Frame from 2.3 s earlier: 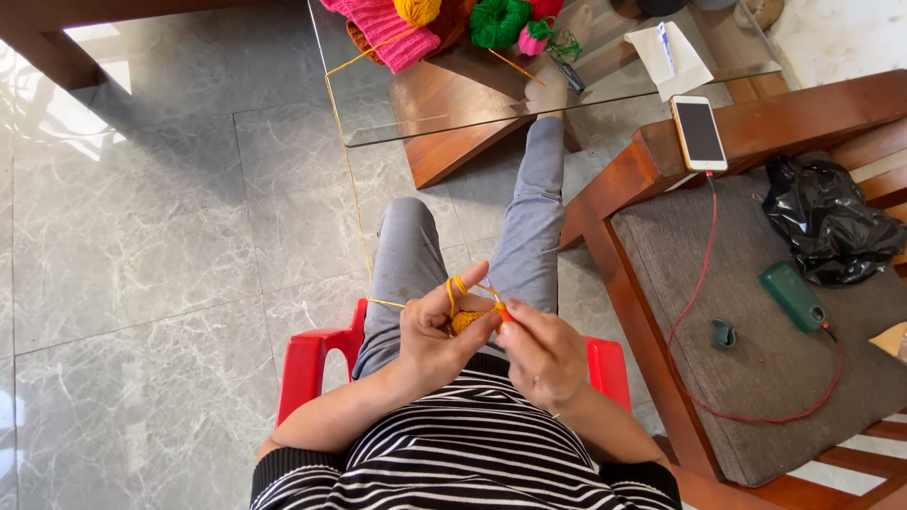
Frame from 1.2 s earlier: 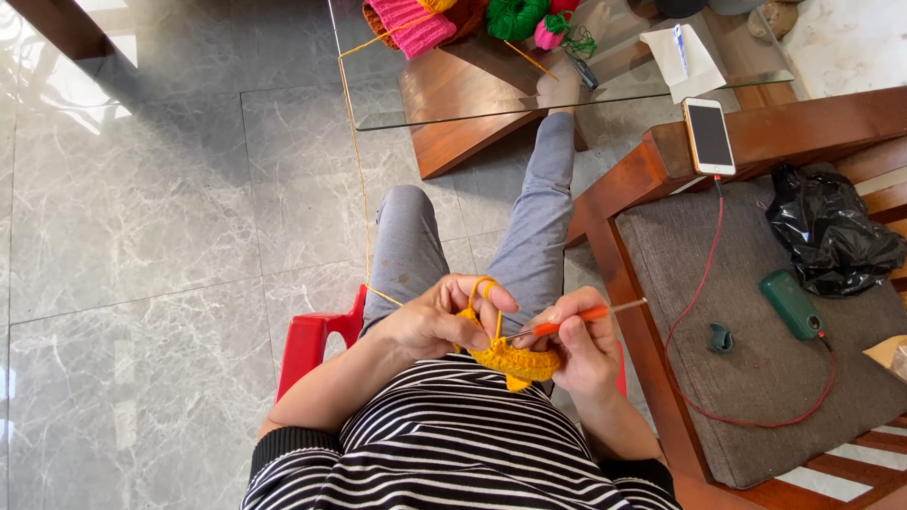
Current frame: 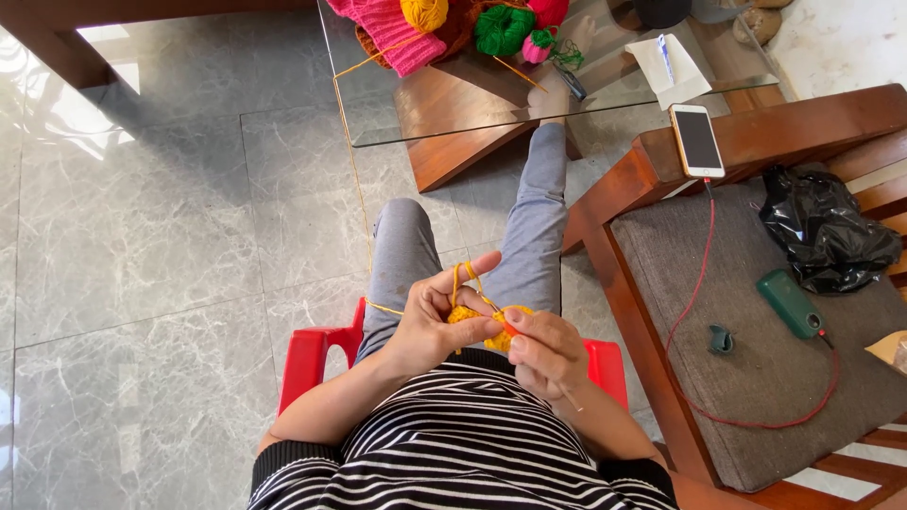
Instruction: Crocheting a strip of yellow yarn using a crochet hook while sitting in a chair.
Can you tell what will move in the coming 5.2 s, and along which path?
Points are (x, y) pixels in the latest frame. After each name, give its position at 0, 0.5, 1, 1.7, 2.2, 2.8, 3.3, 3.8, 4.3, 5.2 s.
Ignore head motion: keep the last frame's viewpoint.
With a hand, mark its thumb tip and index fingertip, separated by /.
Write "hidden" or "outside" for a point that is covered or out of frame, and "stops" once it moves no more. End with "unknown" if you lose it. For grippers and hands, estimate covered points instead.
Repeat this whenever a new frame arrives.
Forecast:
yellow crocheted strip: (499, 326) (498, 333) (514, 357) (513, 336) (511, 277) (541, 229) (523, 229) (525, 253) (522, 249) (540, 278)
orange crochet hook: (520, 339) (562, 359) (575, 340) (541, 309) (502, 244) (500, 200) (486, 204) (486, 231) (475, 228) (482, 290)
left hand: (503, 334)/(494, 257) (488, 321)/(487, 274) (483, 336)/(495, 300) (501, 320)/(511, 292) (485, 262)/(463, 280) (482, 209)/(465, 223) (467, 213)/(455, 228) (467, 238)/(461, 243) (457, 237)/(455, 247) (464, 285)/(467, 287)
right hand: (511, 356)/(506, 347) (540, 354)/(538, 339) (566, 342)/(558, 336) (535, 310)/(529, 306) (538, 277)/(539, 286) (609, 226)/(604, 231) (585, 233)/(582, 250) (592, 231)/(600, 239) (589, 245)/(588, 253) (605, 275)/(605, 276)

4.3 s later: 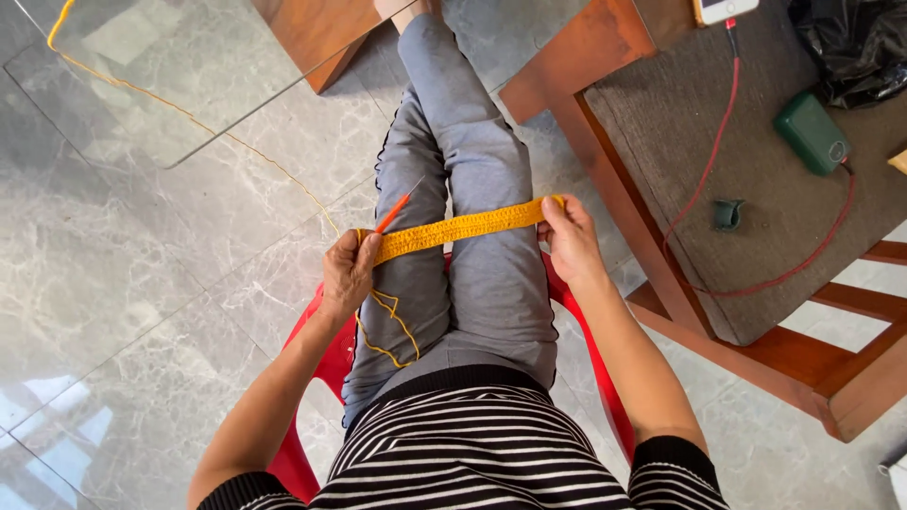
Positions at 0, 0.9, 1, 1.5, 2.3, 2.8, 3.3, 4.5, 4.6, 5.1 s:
yellow crocheted strip: (461, 227) (490, 303) (485, 299) (465, 295) (491, 333) (453, 320) (460, 285) (414, 380) (425, 406) (459, 398)
orange crochet hook: (394, 211) (424, 349) (428, 346) (420, 334) (403, 353) (407, 345) (395, 340) (455, 350) (483, 383) (522, 343)
left hand: (375, 237)/(377, 245) (399, 357)/(405, 348) (394, 353)/(402, 346) (390, 350)/(395, 335) (394, 365)/(398, 349) (384, 355)/(387, 351) (373, 335)/(379, 350) (396, 365)/(394, 352) (435, 385)/(433, 373) (456, 404)/(423, 335)
right hand: (544, 197)/(545, 202) (569, 259)/(569, 268) (578, 252)/(560, 262) (507, 281)/(528, 230) (579, 316)/(583, 311) (474, 344)/(474, 342) (397, 341)/(403, 326) (494, 384)/(532, 306) (456, 417)/(451, 350) (509, 347)/(497, 338)

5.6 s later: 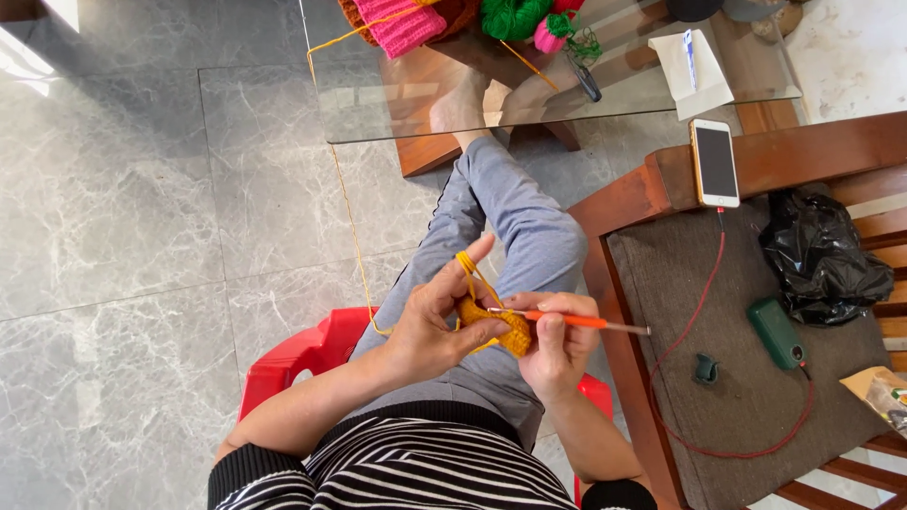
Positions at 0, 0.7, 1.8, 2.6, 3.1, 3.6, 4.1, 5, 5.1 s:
yellow crocheted strip: (505, 329) (509, 333) (507, 327) (510, 340) (508, 338) (514, 320) (494, 351) (516, 351) (516, 352)
orange crochet hook: (570, 320) (566, 376) (577, 362) (584, 380) (574, 349) (541, 388) (579, 327) (588, 320) (588, 319)
left hand: (508, 326)/(488, 236) (509, 350)/(504, 251) (493, 324)/(498, 254) (500, 336)/(497, 252) (515, 349)/(511, 270) (509, 339)/(494, 251) (500, 342)/(504, 265) (504, 356)/(504, 260) (502, 360)/(505, 258)
right hand: (557, 315)/(551, 310) (534, 365)/(548, 350) (527, 341)/(547, 334) (544, 371)/(556, 353) (543, 343)/(545, 334) (499, 339)/(511, 337) (561, 330)/(554, 321) (572, 326)/(559, 320) (573, 325)/(563, 320)

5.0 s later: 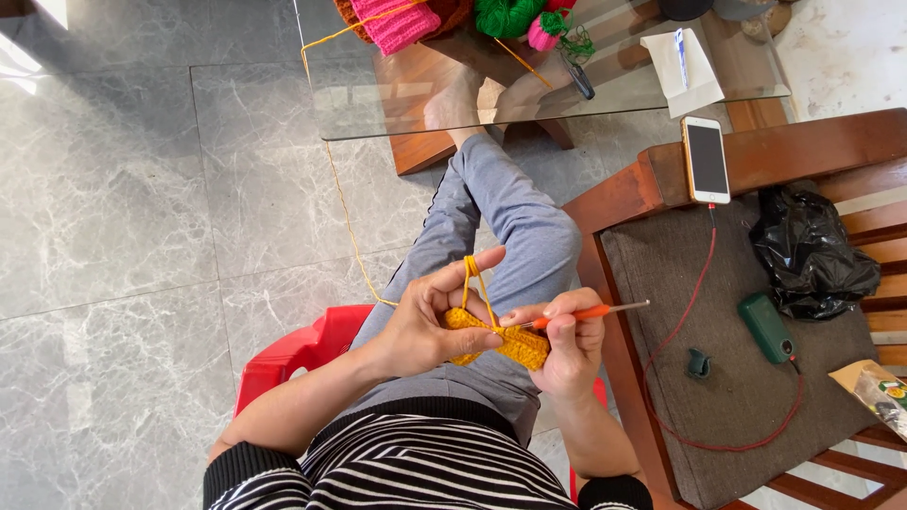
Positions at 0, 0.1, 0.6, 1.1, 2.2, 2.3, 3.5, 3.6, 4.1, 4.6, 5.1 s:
yellow crocheted strip: (510, 344) (510, 346) (505, 350) (506, 337) (490, 344) (487, 338) (505, 338) (509, 335) (497, 345) (510, 341) (510, 339)
orange crochet hook: (581, 313) (581, 311) (582, 330) (565, 335) (571, 349) (575, 351) (568, 316) (572, 332) (563, 318) (581, 330) (585, 349)
left hand: (498, 350)/(498, 254) (497, 353)/(499, 252) (489, 354)/(500, 257) (507, 345)/(500, 253) (493, 335)/(478, 237) (491, 334)/(479, 238) (498, 333)/(502, 272) (492, 327)/(493, 266) (489, 334)/(496, 253) (491, 330)/(500, 265) (488, 330)/(495, 268)
right hand: (566, 319)/(553, 314) (566, 318)/(556, 313) (565, 334)/(558, 326) (538, 331)/(540, 321) (563, 356)/(552, 336) (568, 361)/(556, 340) (577, 317)/(560, 310) (562, 326)/(553, 316) (581, 320)/(562, 314) (583, 330)/(568, 321) (580, 352)/(567, 334)

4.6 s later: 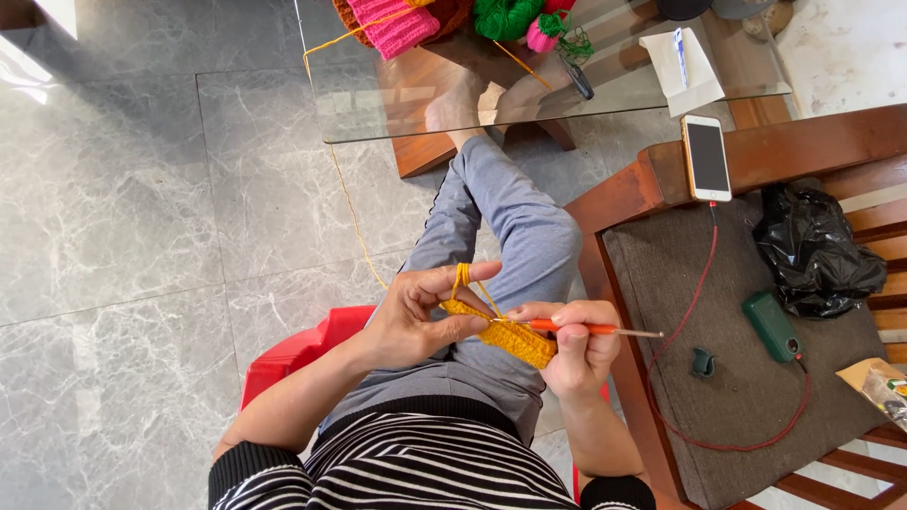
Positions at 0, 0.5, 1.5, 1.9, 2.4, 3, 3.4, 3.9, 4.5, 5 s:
yellow crocheted strip: (510, 339) (510, 337) (510, 300) (496, 313) (504, 349) (516, 369) (518, 361) (506, 344) (511, 372) (509, 353)
orange crochet hook: (581, 327) (585, 346) (535, 370) (527, 345) (568, 322) (585, 337) (584, 331) (565, 349) (563, 353) (541, 377)
left hand: (491, 328)/(499, 263) (488, 329)/(495, 266) (483, 305)/(486, 277) (488, 324)/(486, 259) (491, 326)/(489, 278) (425, 282)/(443, 290) (455, 334)/(412, 334) (503, 340)/(475, 227) (483, 382)/(506, 265) (496, 339)/(487, 243)
right hand: (582, 327)/(568, 319) (580, 349)/(567, 332) (506, 362)/(517, 346) (512, 369)/(519, 344) (586, 323)/(565, 319) (594, 339)/(574, 333) (595, 336)/(575, 330) (559, 355)/(552, 341) (565, 358)/(552, 347) (532, 378)/(530, 366)

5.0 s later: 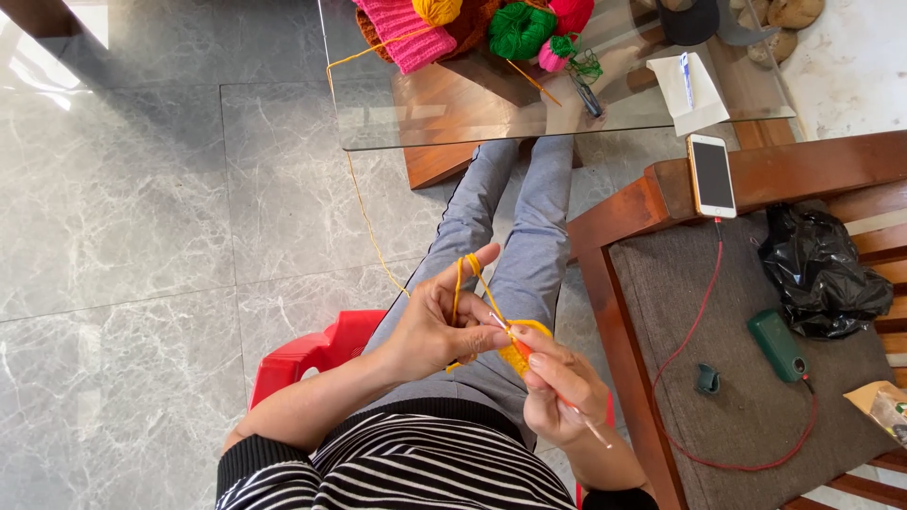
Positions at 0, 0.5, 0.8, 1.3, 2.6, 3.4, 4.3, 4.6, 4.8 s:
yellow crocheted strip: (516, 351) (507, 327) (516, 351) (508, 365) (491, 347) (503, 333) (500, 347) (523, 340) (523, 343)
orange crochet hook: (546, 375) (527, 352) (584, 368) (570, 333) (581, 374) (551, 322) (579, 319) (588, 327) (590, 331)
left hand: (503, 337)/(496, 246) (494, 336)/(486, 237) (500, 355)/(491, 234) (492, 358)/(517, 267) (493, 340)/(511, 264) (522, 336)/(509, 278) (501, 331)/(510, 270) (502, 331)/(512, 277) (502, 329)/(512, 278)
right hand: (538, 376)/(536, 364) (535, 377)/(521, 361) (579, 376)/(569, 355) (588, 330)/(569, 327) (577, 379)/(569, 363) (566, 327)/(546, 316) (601, 321)/(579, 314) (601, 328)/(585, 322) (600, 330)/(582, 324)

